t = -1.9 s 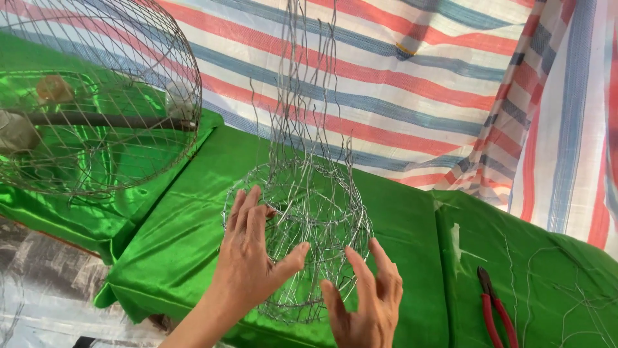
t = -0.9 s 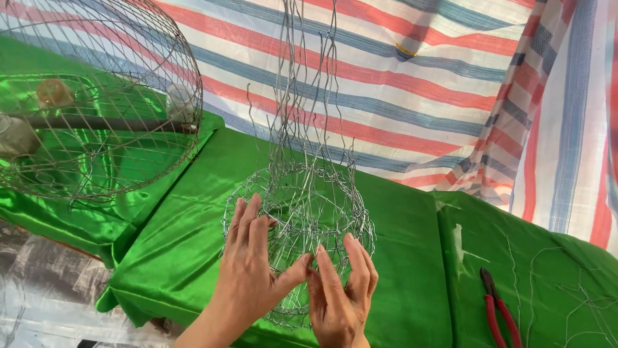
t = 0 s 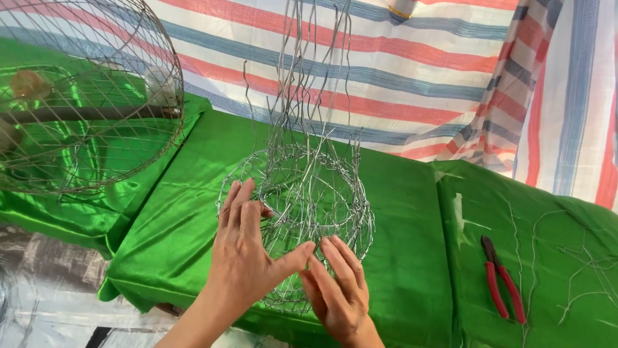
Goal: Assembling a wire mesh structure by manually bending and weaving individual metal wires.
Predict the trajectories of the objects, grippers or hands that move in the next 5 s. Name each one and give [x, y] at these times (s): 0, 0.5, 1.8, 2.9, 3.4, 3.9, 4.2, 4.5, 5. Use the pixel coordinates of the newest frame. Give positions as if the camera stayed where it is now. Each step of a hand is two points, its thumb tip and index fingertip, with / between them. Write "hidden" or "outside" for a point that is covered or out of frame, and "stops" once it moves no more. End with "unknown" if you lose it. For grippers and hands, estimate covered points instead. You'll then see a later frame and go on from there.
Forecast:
silver wire mesh vase-shaped frame: [297, 213] [297, 216] [325, 208] [329, 208] [321, 204] [319, 208] [318, 212] [314, 212] [312, 214]
left hand: [308, 245]/[268, 217] [288, 237]/[246, 177] [293, 209]/[276, 156] [299, 214]/[283, 158] [295, 221]/[253, 167] [302, 221]/[294, 194] [303, 228]/[297, 202] [303, 226]/[294, 204] [301, 237]/[294, 209]
right hand: [303, 272]/[312, 263] [366, 252]/[360, 227] [364, 257]/[399, 238] [307, 238]/[338, 209] [340, 233]/[368, 207] [332, 236]/[356, 210] [298, 222]/[319, 185] [312, 219]/[329, 182] [313, 219]/[330, 186]

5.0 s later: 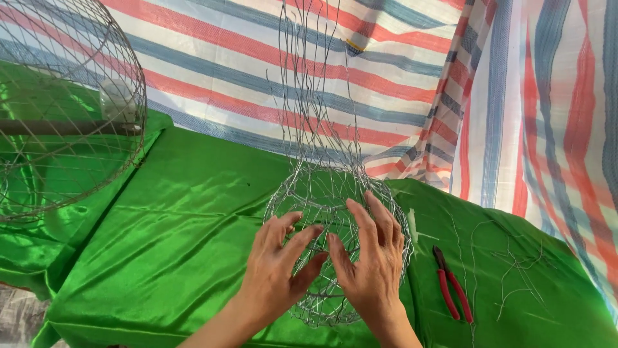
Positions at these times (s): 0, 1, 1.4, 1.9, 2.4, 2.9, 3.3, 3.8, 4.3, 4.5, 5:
left hand: [321, 255]/[318, 228] [330, 259]/[325, 240] [329, 259]/[322, 237] [335, 269]/[312, 236] [333, 260]/[310, 235] [328, 252]/[307, 223] [324, 253]/[309, 225] [323, 252]/[311, 225] [329, 258]/[318, 224] [334, 261]/[324, 225] [337, 273]/[326, 238]
right hand: [332, 237]/[351, 204] [350, 199]/[356, 191] [345, 200]/[346, 191] [352, 201]/[360, 199] [341, 221]/[362, 200] [344, 216]/[356, 194] [320, 235]/[339, 223] [335, 233]/[348, 236] [331, 232]/[346, 230] [333, 236]/[349, 233] [342, 256]/[367, 234]

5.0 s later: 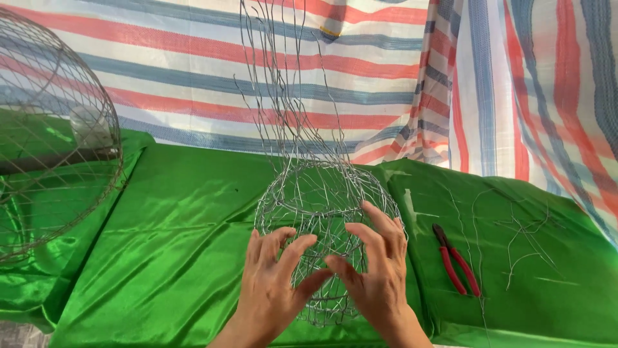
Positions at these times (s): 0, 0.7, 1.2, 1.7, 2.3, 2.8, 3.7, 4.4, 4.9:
silver wire mesh vase-shaped frame: [326, 228] [309, 229] [307, 232] [305, 232] [308, 235] [303, 235] [292, 227] [284, 219] [274, 221]
left hand: [327, 273]/[310, 239] [275, 257]/[260, 224] [278, 256]/[252, 226] [271, 248]/[248, 221] [278, 229]/[256, 213] [293, 262]/[242, 213] [214, 246]/[212, 213] [210, 236]/[218, 218] [218, 253]/[221, 223]
right hand: [328, 256]/[351, 229] [372, 256]/[379, 219] [350, 274]/[371, 240] [340, 280]/[370, 240] [336, 286]/[369, 252] [323, 307]/[361, 255] [346, 289]/[363, 248] [325, 286]/[355, 246] [321, 277]/[344, 235]

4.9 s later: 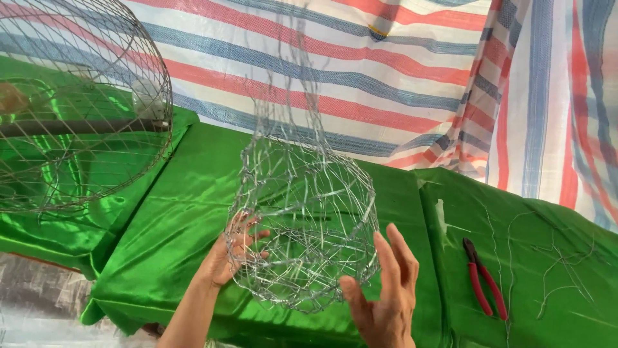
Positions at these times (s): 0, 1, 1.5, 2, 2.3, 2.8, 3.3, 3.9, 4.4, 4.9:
silver wire mesh vase-shaped frame: [302, 215] [304, 201] [313, 185] [300, 190] [294, 190] [292, 190] [294, 194] [294, 203] [295, 204] [281, 205]
left hand: [246, 236]/[251, 208] [243, 195]/[261, 190] [231, 188]/[226, 172] [295, 238]/[277, 211] [281, 239]/[269, 219] [281, 242]/[268, 222] [293, 249]/[269, 221] [293, 261]/[267, 232] [293, 267]/[266, 234] [269, 284]/[249, 245]
right hand: [343, 276]/[373, 239] [371, 207]/[374, 180] [360, 216]/[368, 188] [336, 218]/[354, 190] [324, 222]/[349, 192] [321, 230]/[341, 202] [319, 237]/[338, 212] [328, 254]/[357, 222] [325, 254]/[335, 229] [334, 252]/[353, 217]

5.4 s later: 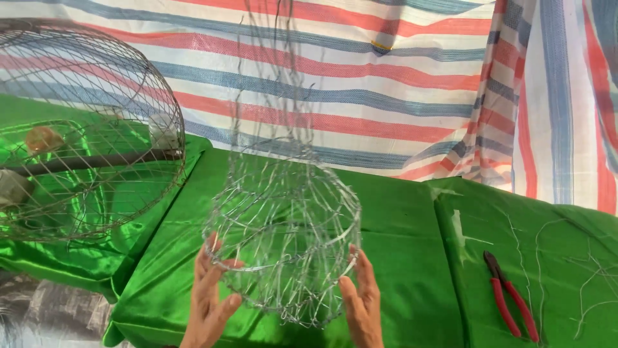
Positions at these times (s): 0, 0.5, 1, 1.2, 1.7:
silver wire mesh vase-shaped frame: [284, 227] [313, 233] [311, 230] [316, 229] [313, 225]
left hand: [243, 294]/[241, 263] [256, 250]/[264, 238] [252, 237]/[240, 197] [280, 238]/[278, 195] [273, 231]/[269, 190]
right hand: [341, 283]/[355, 249] [349, 294]/[363, 266] [340, 294]/[354, 283] [340, 298]/[353, 286] [348, 289]/[355, 301]

